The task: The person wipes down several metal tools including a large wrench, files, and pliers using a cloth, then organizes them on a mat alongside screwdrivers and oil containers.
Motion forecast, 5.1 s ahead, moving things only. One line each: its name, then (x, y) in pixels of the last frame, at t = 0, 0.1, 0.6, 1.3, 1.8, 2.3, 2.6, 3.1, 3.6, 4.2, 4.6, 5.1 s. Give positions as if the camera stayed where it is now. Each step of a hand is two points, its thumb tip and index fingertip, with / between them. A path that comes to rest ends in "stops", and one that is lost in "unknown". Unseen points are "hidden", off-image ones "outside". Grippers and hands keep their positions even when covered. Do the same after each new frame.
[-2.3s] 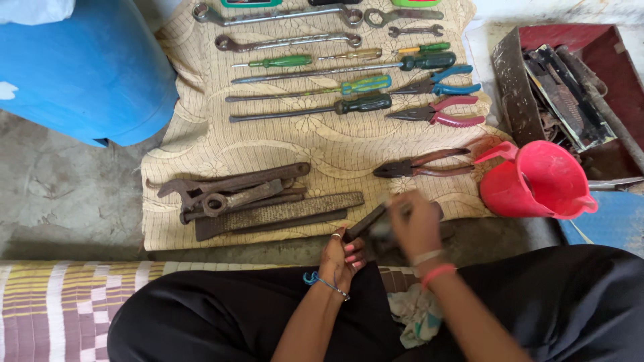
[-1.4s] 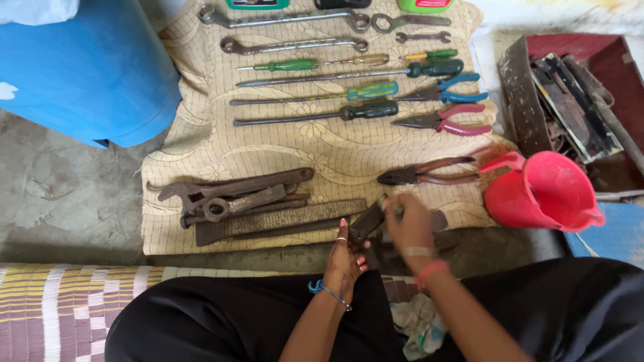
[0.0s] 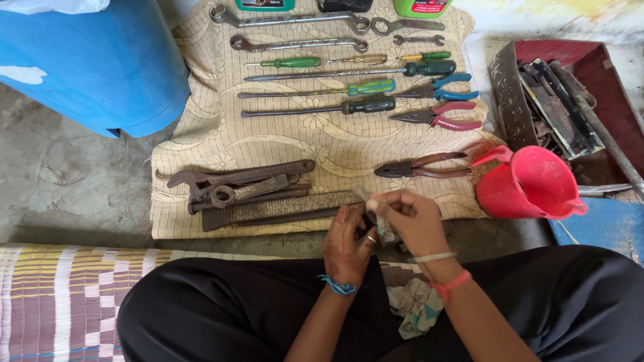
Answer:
short flat dark metal bar: (364, 221) (364, 214) (357, 218) (345, 209) (344, 212) (349, 228) (334, 231) (356, 240) (347, 242) (349, 246) (389, 262) (396, 271)
small crumpled grey rag: (376, 213) (364, 218) (362, 205) (352, 210) (353, 228) (359, 232) (352, 253) (402, 234) (415, 237) stops
off-white rag with green print: (416, 307) (416, 307) (416, 307) (416, 307) (416, 307) (416, 307) (416, 307) (416, 307) (410, 279) (371, 274) (387, 264) (396, 260)
left hand: (375, 233)/(361, 213) (369, 224)/(350, 204) (368, 229)/(357, 219) (353, 228)/(339, 204) (352, 221)/(339, 206) (355, 237)/(346, 216) (339, 236)/(327, 217) (364, 238)/(352, 227) (327, 228)/(318, 227) (360, 245)/(348, 229) (363, 251)/(354, 232) (370, 248)/(370, 248)
right hand: (376, 207)/(377, 202) (380, 226)/(376, 218) (369, 199)/(373, 196) (354, 209)/(360, 200) (359, 215)/(347, 193) (360, 187)/(354, 192) (346, 229)/(338, 213) (395, 199)/(393, 195) (413, 268)/(408, 259) (358, 273)/(366, 238) (383, 243)/(373, 254) (393, 238)/(381, 255)

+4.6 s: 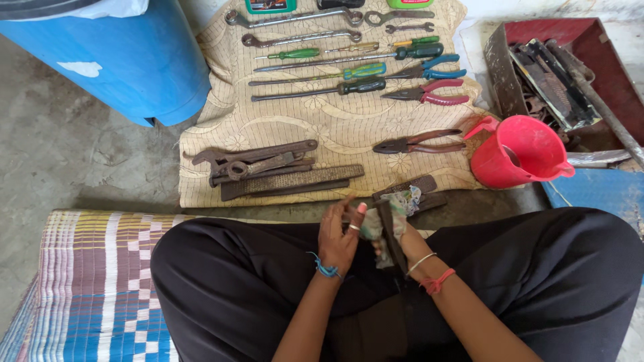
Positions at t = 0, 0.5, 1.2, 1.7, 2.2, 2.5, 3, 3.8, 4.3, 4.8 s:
short flat dark metal bar: (390, 235) (395, 240) (385, 263) (373, 228) (370, 232) (376, 229) (371, 234) stops
off-white rag with green print: (382, 229) (389, 222) (377, 227) (379, 220) (387, 223) (407, 239) (385, 218) (367, 208) (391, 230) (377, 217)
left hand: (358, 216)/(351, 199) (370, 220)/(372, 222) (345, 206)/(356, 201) (365, 219)/(368, 221) (379, 237)/(374, 220) (384, 238)/(369, 202) (379, 246)/(359, 195) (386, 245)/(363, 203) (389, 248)/(365, 203) (381, 243)/(365, 195)
right hand: (384, 217)/(375, 228) (390, 209)/(380, 226) (371, 217)/(367, 235) (388, 214)/(380, 205) (377, 229)/(376, 211) (390, 225)/(409, 221) (373, 220)/(385, 223) (378, 225)/(377, 213) (371, 214)/(386, 229) (379, 220)/(381, 214)

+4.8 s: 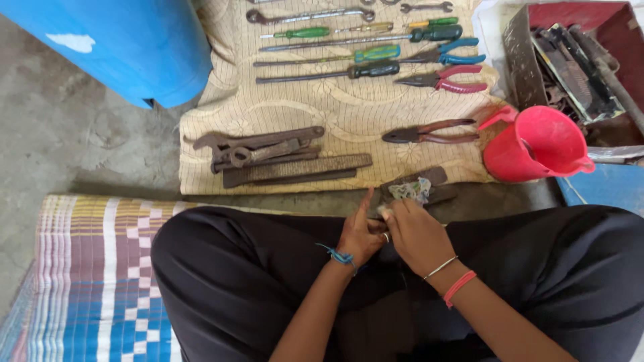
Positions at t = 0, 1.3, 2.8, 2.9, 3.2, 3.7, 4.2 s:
short flat dark metal bar: (378, 227) (369, 231) (361, 223) stops
off-white rag with green print: (386, 211) (379, 238) (394, 201) (391, 206) (353, 205) (396, 231) (348, 210)
left hand: (386, 235)/(371, 185) (358, 208)/(357, 190) (326, 194)/(341, 193) (323, 193)/(341, 193) (319, 194)/(343, 190) (313, 192)/(348, 192) (327, 198)/(332, 183)
right hand: (386, 213)/(388, 206) (381, 238)/(376, 225) (407, 184)/(398, 196) (405, 185)/(399, 189) (350, 226)/(352, 211) (403, 242)/(396, 233) (352, 225)/(351, 216)

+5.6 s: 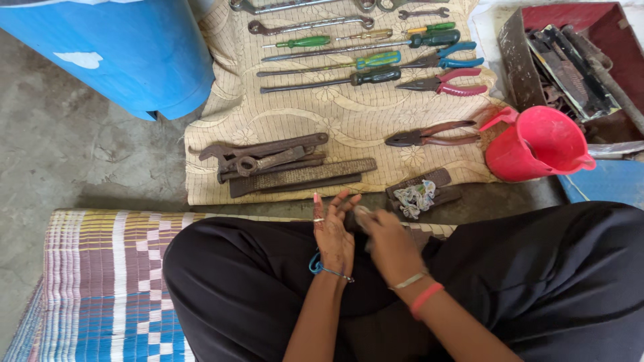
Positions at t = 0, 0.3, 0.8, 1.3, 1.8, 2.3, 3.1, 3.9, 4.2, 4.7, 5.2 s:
short flat dark metal bar: (366, 226) (371, 228) (371, 228) (375, 228) (362, 234) (380, 228) (373, 228) (374, 225) (370, 228) (380, 223) (375, 228)
off-white rag with green print: (364, 219) (402, 237) (403, 241) (404, 241) (377, 217) (407, 230) (388, 230) (391, 235) (372, 231) (396, 225) (385, 231)
left hand: (317, 204)/(347, 194) (319, 196)/(353, 192) (319, 200)/(351, 195) (364, 232)/(358, 193) (366, 240)/(356, 221) (382, 239)/(358, 233) (362, 227)/(357, 223) (362, 226)/(356, 220) (363, 224)/(356, 219) (376, 245)/(363, 214) (385, 239)/(360, 220)
right hand: (374, 234)/(360, 215) (399, 232)/(396, 223) (403, 245)/(396, 232) (401, 243)/(399, 218) (376, 241)/(366, 221) (411, 223)/(402, 210) (389, 227)/(388, 220) (395, 235)/(387, 227) (379, 231)/(376, 229) (404, 219)/(392, 210) (397, 230)/(388, 215)

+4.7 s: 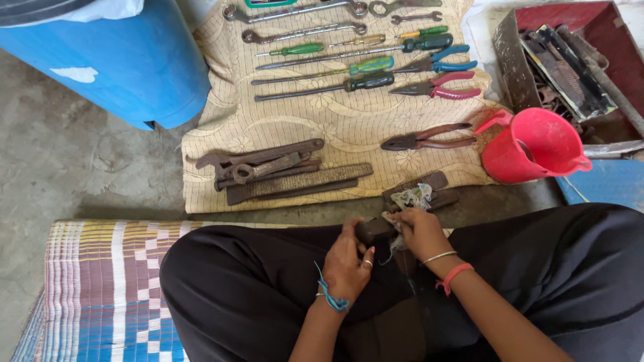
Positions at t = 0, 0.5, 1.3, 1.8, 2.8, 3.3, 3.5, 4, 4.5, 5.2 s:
short flat dark metal bar: (375, 229) (370, 235) (383, 227) (379, 205) (413, 161) (418, 165) stops
off-white rag with green print: (396, 229) (384, 235) (407, 226) (404, 244) stops
left hand: (373, 251)/(360, 221) (382, 245)/(357, 226) (359, 236)/(362, 218) (358, 208)/(342, 203) (394, 183)/(384, 158) (390, 179)/(383, 160) (393, 180)/(383, 161) (388, 181)/(385, 159) (393, 175)/(385, 155) (428, 183)/(416, 158)
right hand: (402, 224)/(390, 215) (393, 237)/(384, 221) (416, 227)/(408, 217) (379, 226)/(383, 185) (427, 171)/(421, 146) (442, 152)/(430, 133) (442, 151)/(427, 130) (429, 148)/(422, 131) (432, 143)/(420, 129) (540, 127)/(543, 107)

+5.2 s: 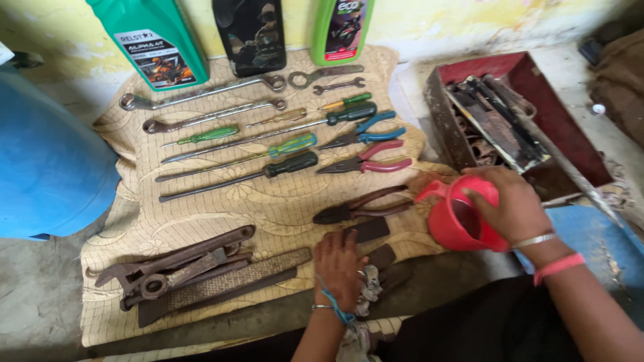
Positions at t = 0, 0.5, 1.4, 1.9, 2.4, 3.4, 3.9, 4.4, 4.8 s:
small crumpled grey rag: (369, 287) (369, 287) (369, 287) (369, 287) (369, 287) (369, 287) (369, 287) (368, 278) (390, 259)
red plastic mug: (467, 214) (481, 217) (495, 232) (498, 235) (484, 210) (466, 189) stops
left hand: (366, 260)/(351, 231) (427, 288)/(408, 251) (411, 291)/(401, 251) (408, 293)/(405, 253) (414, 285)/(409, 245) (423, 279)/(424, 245) (357, 302)/(351, 274) (331, 310)/(320, 286) (328, 313)/(322, 287)
right hand: (468, 195)/(468, 173) (518, 214)/(521, 197) (535, 221)/(536, 207) (534, 220)/(529, 207) (534, 209)/(531, 197) (507, 193)/(513, 172) (409, 261)/(403, 245) (384, 274)/(381, 261) (403, 245)/(382, 243)

